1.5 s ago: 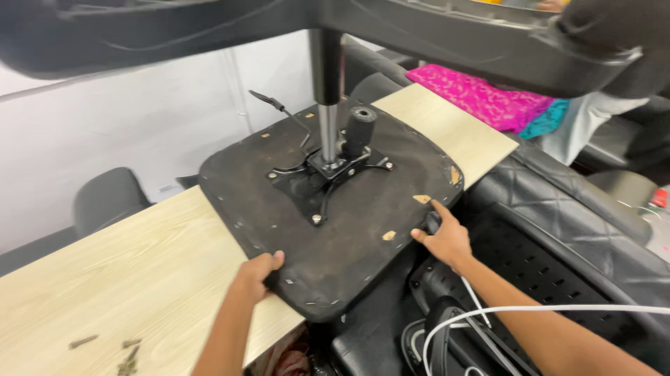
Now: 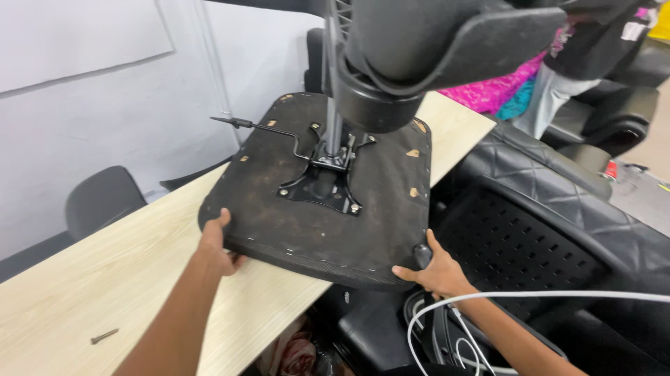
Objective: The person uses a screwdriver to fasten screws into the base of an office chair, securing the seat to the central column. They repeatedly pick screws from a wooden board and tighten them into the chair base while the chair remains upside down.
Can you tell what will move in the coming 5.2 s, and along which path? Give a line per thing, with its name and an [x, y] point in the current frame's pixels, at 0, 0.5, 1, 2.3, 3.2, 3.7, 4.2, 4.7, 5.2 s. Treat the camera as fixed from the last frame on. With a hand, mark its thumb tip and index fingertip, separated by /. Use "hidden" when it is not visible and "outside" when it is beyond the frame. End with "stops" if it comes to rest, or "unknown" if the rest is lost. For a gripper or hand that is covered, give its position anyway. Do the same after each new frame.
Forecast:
black office chair seat with column and star base: [322, 186] [317, 189] [298, 211] stops
black-handled screwdriver: [423, 257] [430, 247] [408, 218] [264, 182] [246, 186] [229, 195] [250, 182] [259, 178] [262, 181]
left hand: [229, 210]/[235, 240] [244, 237]/[237, 254] [241, 285]/[207, 294] [279, 244]/[272, 239] [277, 240]/[270, 238] [278, 239]/[266, 238] [279, 240]/[267, 239] [279, 245]/[269, 235] [278, 236]/[272, 237]
right hand: [396, 271]/[432, 233] [411, 266]/[431, 221] [387, 190]/[396, 192] [264, 181]/[246, 152] [231, 186]/[233, 150] [214, 200]/[213, 164] [236, 188]/[248, 150] [261, 182]/[248, 139] [268, 189]/[249, 147]

